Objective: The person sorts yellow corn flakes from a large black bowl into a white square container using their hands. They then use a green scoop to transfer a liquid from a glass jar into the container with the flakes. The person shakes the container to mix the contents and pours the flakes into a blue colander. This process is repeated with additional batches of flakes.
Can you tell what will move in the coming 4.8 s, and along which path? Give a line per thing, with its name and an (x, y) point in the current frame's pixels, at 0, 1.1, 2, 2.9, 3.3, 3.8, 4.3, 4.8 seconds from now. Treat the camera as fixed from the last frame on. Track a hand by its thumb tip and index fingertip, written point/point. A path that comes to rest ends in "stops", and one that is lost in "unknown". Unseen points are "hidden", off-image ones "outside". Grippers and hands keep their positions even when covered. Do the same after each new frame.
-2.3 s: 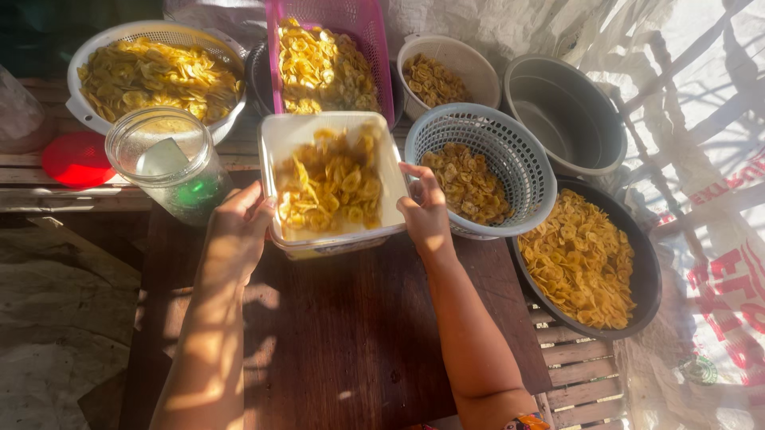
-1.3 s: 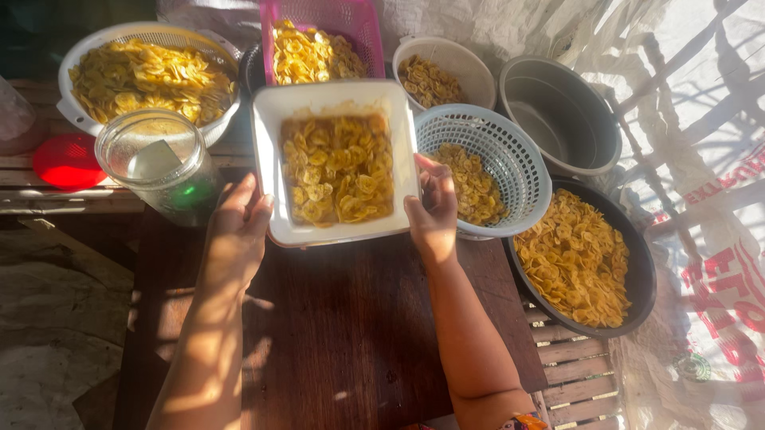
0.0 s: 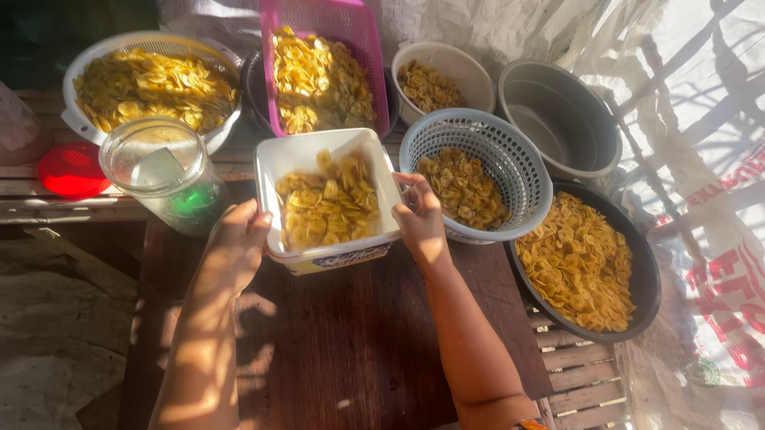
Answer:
white square plastic container: (329, 198) (328, 197) (331, 192) (332, 174) (335, 168) (333, 165) (337, 172) (335, 193)
left hand: (263, 209)/(264, 207) (272, 212)/(277, 206) (275, 213)/(284, 200) (266, 208)/(268, 193) (271, 208)/(278, 198) (263, 204)/(263, 208) (268, 209)/(268, 201) (277, 218)/(286, 208)
right hand: (393, 207)/(392, 174) (394, 208)/(394, 180) (400, 206)/(400, 172) (404, 207)/(409, 169) (405, 208)/(408, 174) (410, 209)/(418, 171) (409, 205)/(414, 164) (404, 209)/(402, 172)

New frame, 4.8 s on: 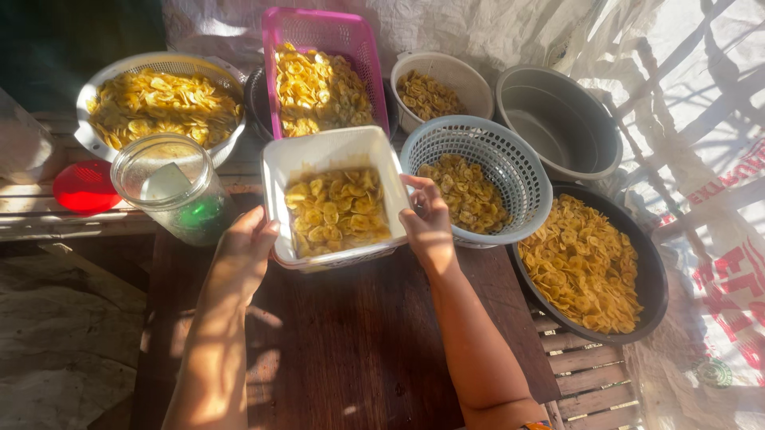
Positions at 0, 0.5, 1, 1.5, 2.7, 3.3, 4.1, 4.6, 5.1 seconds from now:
white square plastic container: (335, 198) (332, 211) (331, 185) (334, 174) (333, 184) (336, 205) (331, 187) (331, 171) (331, 187)
left hand: (279, 224)/(287, 214) (275, 221)/(279, 218) (274, 219)/(279, 200) (265, 211)/(255, 188) (277, 222)/(285, 206) (275, 230)/(284, 222) (273, 220)/(283, 217) (264, 215)/(261, 197) (271, 220)/(277, 202)
right hand: (403, 213)/(401, 177) (394, 217)/(393, 186) (403, 213)/(404, 177) (412, 215)/(419, 171) (402, 212)/(405, 173) (398, 213)/(396, 177) (400, 216)/(403, 176) (411, 218)/(419, 174) (405, 216)/(403, 173)

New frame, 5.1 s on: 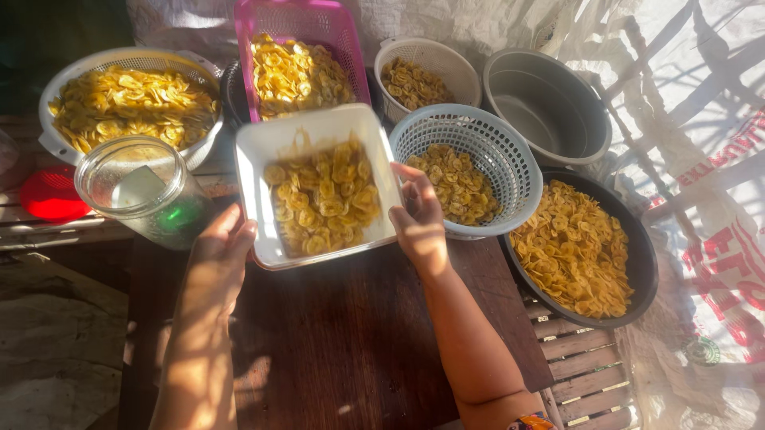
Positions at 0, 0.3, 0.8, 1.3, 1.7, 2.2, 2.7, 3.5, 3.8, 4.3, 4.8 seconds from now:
white square plastic container: (318, 186) (322, 182) (327, 199) (329, 198) (323, 164) (326, 179) (325, 181) (315, 178) (318, 183) (322, 198) (321, 201)
left hand: (257, 222)/(263, 203) (256, 220)/(260, 203) (267, 225)/(278, 215) (264, 215)/(262, 219) (255, 202)/(249, 185) (268, 215)/(265, 198) (262, 216)/(265, 198) (247, 221)/(237, 200) (252, 228)/(249, 204) (254, 231)/(247, 203) (254, 237)/(242, 211)
right hand: (395, 213)/(391, 170) (397, 212)/(399, 170) (393, 212)/(390, 171) (393, 211)/(391, 172) (404, 208)/(411, 165) (399, 207)/(401, 164) (396, 208)/(396, 172) (392, 206)/(392, 158) (397, 221)/(399, 171) (395, 229)/(397, 182) (390, 220)/(392, 180)

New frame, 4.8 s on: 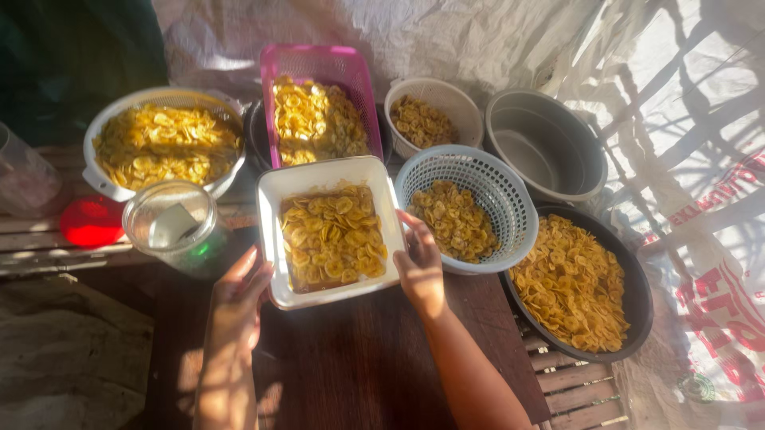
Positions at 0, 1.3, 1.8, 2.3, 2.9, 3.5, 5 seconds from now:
white square plastic container: (331, 232) (327, 223) (327, 224) (327, 222) (326, 227) (323, 240) (338, 175)
left hand: (268, 265)/(258, 240) (266, 258)/(257, 237) (267, 257)/(256, 236) (267, 259)/(262, 234) (266, 261)/(262, 237) (262, 272)/(262, 254) (277, 220)/(273, 197)
right hand: (396, 250)/(398, 213) (396, 249)/(397, 209) (394, 250)/(395, 208) (390, 245)/(394, 207) (392, 252)/(395, 215) (386, 257)/(383, 224) (405, 204)/(412, 165)

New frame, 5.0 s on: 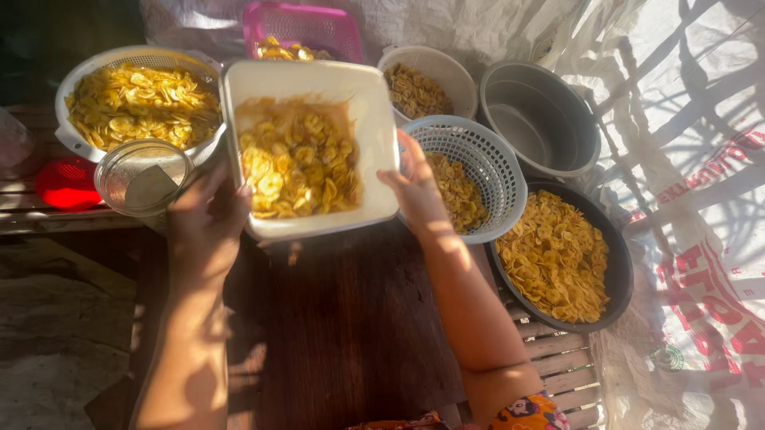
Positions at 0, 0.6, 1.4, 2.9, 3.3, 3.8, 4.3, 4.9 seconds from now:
white square plastic container: (311, 149) (485, 105) (499, 139) (519, 139) (522, 142) (525, 142) (524, 144) (449, 113)
left hand: (248, 196)/(243, 173) (383, 193)/(379, 182) (387, 189)/(389, 182) (388, 184)/(388, 174) (388, 189)/(387, 175) (387, 187)/(385, 177) (387, 188)/(386, 178) (359, 173)/(340, 143)
right hand: (382, 179)/(389, 140) (511, 143)/(494, 120) (515, 186)/(502, 174) (532, 190)/(523, 183) (554, 195)/(532, 180) (558, 191)/(538, 175) (560, 193)/(540, 177) (490, 174)/(526, 114)

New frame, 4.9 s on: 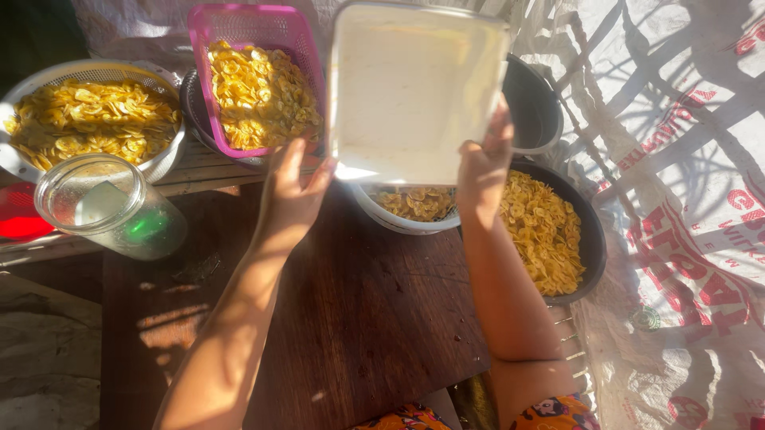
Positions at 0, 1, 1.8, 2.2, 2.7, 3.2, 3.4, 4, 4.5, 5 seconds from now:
white square plastic container: (416, 96) (281, 220) (285, 215) (283, 219) (301, 218) (287, 219) (294, 216) stops
handful of yellow flakes: hidden hidden hidden (559, 238) (423, 148) (292, 232) stops
left hand: (331, 162)/(311, 132) (233, 257)/(227, 239) (241, 254)/(241, 239) (240, 261)/(235, 240) (256, 257)/(252, 235) (250, 257)/(247, 239) stops
right hand: (462, 155)/(492, 92) (523, 228)/(550, 231) (519, 241)/(535, 230) (558, 221)/(559, 220) (417, 148)/(409, 126) (300, 186)/(297, 166) (463, 180)/(463, 165) (497, 245)/(537, 231) (497, 254)/(530, 232) (506, 254)/(523, 238)

